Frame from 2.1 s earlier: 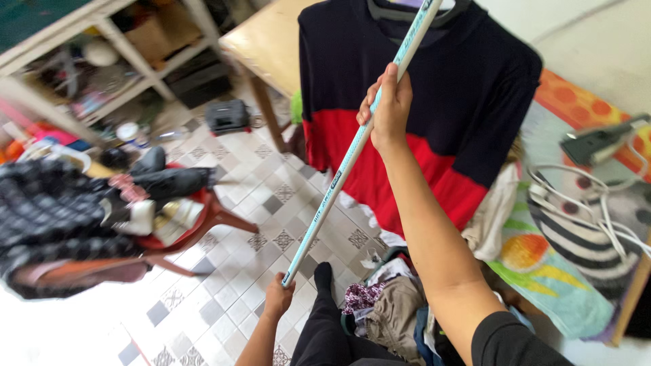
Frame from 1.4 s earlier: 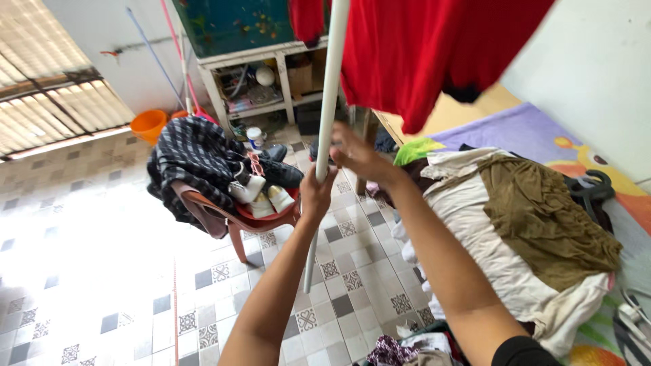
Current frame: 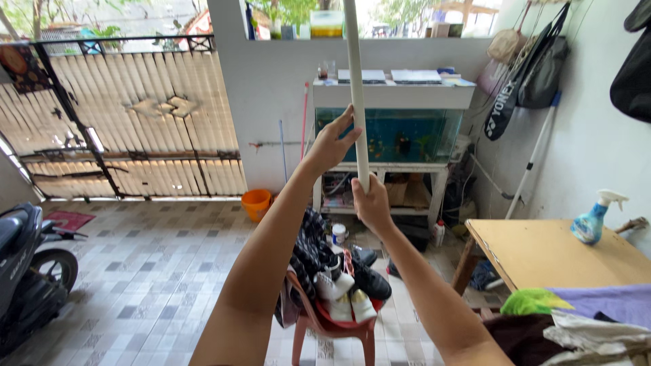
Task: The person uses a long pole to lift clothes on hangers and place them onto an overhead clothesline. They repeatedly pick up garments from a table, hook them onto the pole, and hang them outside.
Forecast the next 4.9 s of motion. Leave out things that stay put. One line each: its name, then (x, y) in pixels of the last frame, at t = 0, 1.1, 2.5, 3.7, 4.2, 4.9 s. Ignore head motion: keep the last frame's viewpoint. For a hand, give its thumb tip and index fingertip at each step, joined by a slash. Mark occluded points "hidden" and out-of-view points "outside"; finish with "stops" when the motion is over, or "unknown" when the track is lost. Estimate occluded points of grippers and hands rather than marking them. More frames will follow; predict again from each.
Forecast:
long light-blue and white pole: (357, 97) outside (385, 229) outside outside outside
left hand: (360, 130)/(349, 103) (294, 137)/(286, 116) (385, 256)/(386, 244) outside outside outside
right hand: (353, 179)/(355, 187) outside (414, 247)/(400, 237) outside outside (563, 364)/outside

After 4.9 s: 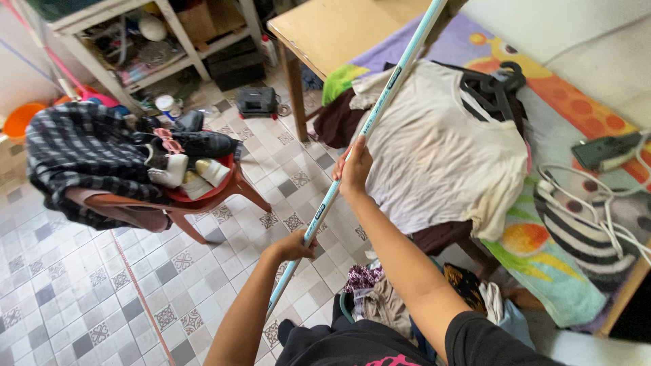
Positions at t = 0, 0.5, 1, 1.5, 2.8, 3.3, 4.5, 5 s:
long light-blue and white pole: (351, 158) (247, 127) (28, 83) outside hidden hidden (224, 130) (424, 176)
left hand: (314, 258)/(314, 246) (253, 268)/(250, 278) (139, 193)/(147, 195) outside outside outside (236, 119)/(227, 118) (363, 244)/(360, 240)
right hand: (365, 137)/(350, 153) (233, 32)/(233, 65) (19, 121)/(9, 97) outside unknown

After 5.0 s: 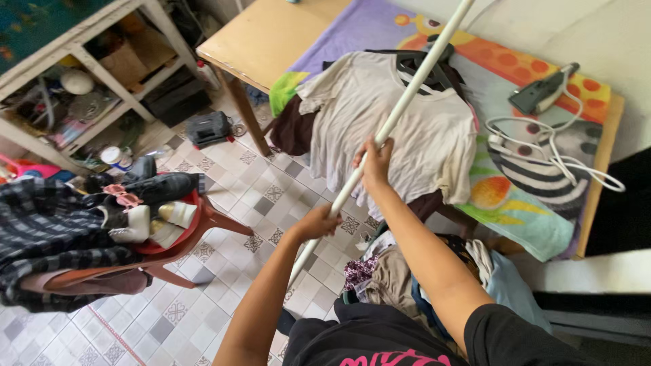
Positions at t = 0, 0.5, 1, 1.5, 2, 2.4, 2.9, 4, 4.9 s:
long light-blue and white pole: (378, 142) (376, 200) (375, 199) (372, 179) (323, 175) (239, 168) (58, 169) hidden hidden
off-white T-shirt on hanger: (392, 127) (392, 127) (392, 127) (397, 112) (380, 102) (285, 47) outside hidden hidden
left hand: (341, 221)/(338, 219) (361, 253)/(360, 235) (367, 241)/(362, 231) (349, 254)/(354, 233) (303, 300)/(304, 290) (279, 285)/(274, 282) (156, 236)/(164, 243) outside outside
right hand: (369, 138)/(373, 141) (405, 154)/(388, 163) (407, 145)/(391, 154) (392, 134)/(379, 149) (327, 142)/(321, 159) (189, 74)/(201, 102) outside outside unknown

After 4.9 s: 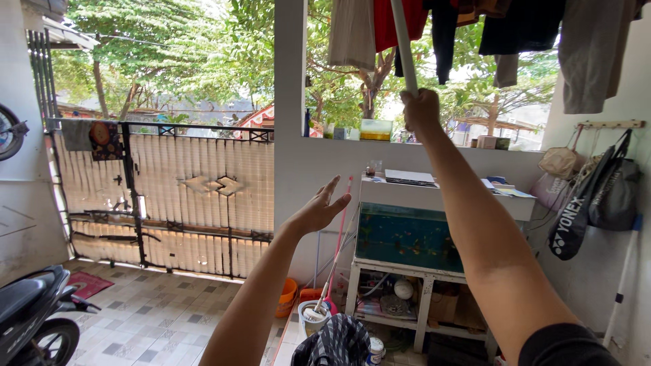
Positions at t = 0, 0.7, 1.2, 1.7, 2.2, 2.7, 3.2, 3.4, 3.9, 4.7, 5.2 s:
long light-blue and white pole: (404, 49) (384, 114) (391, 254) outside outside outside outside outside outside (417, 320) (382, 220)
beige tank top on hanger: outside outside outside outside outside outside outside outside outside (393, 247) (401, 128)
left hand: (349, 197)/(335, 177) (341, 213)/(332, 200) (401, 239)/(404, 237) outside outside outside outside outside outside (433, 332)/(423, 319) (394, 226)/(386, 208)
right hand: (402, 92)/(405, 99) (377, 158)/(378, 166) outside outside outside outside outside outside outside outside (357, 362)/(360, 365)

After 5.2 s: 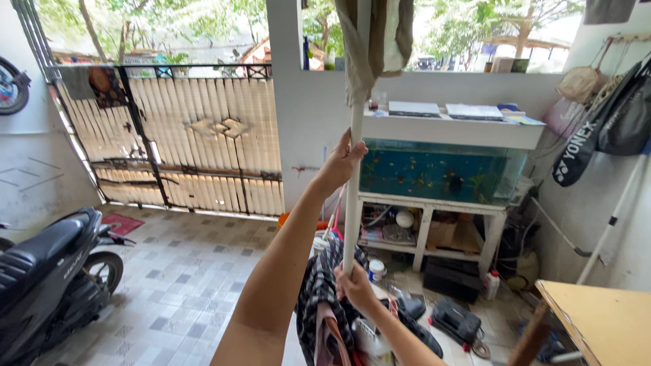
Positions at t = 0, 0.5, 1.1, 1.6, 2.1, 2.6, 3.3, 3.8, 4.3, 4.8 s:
long light-blue and white pole: (357, 142) (353, 21) outside (333, 49) (360, 214) outside outside outside outside outside
beige tank top on hanger: (374, 41) outside outside hidden hidden hidden hidden hidden hidden hidden
left hand: (365, 145)/(360, 130) (311, 142)/(308, 131) (298, 142)/(296, 129) (302, 155)/(301, 142) (360, 192)/(372, 193) outside outside outside outside outside
right hand: (336, 269)/(339, 272) (349, 98)/(352, 99) (343, 5)/(347, 7) (332, 92)/(338, 99) (343, 339)/(345, 346) (610, 351)/(602, 344) outside outside outside outside

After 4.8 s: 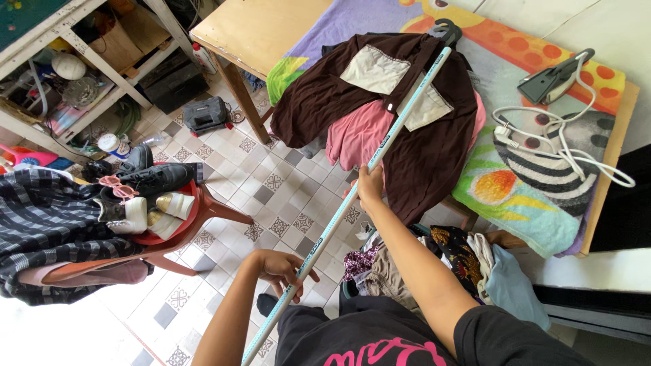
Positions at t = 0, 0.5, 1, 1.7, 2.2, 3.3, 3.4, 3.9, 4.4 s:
long light-blue and white pole: (348, 201) (340, 198) (351, 201) (329, 142) (183, 137) outside outside hidden hidden
dark brown trousers with white pockets on hanger: (395, 100) (395, 100) (395, 100) (389, 61) outside hidden hidden hidden hidden
left hand: (298, 286)/(317, 280) (295, 277)/(316, 270) (308, 285)/(323, 279) (273, 285)/(274, 275) (237, 261)/(228, 265) outside outside unknown
right hand: (363, 165)/(366, 167) (359, 155)/(362, 154) (367, 162)/(368, 162) (304, 168)/(308, 166) (107, 94)/(115, 74) outside outside unknown

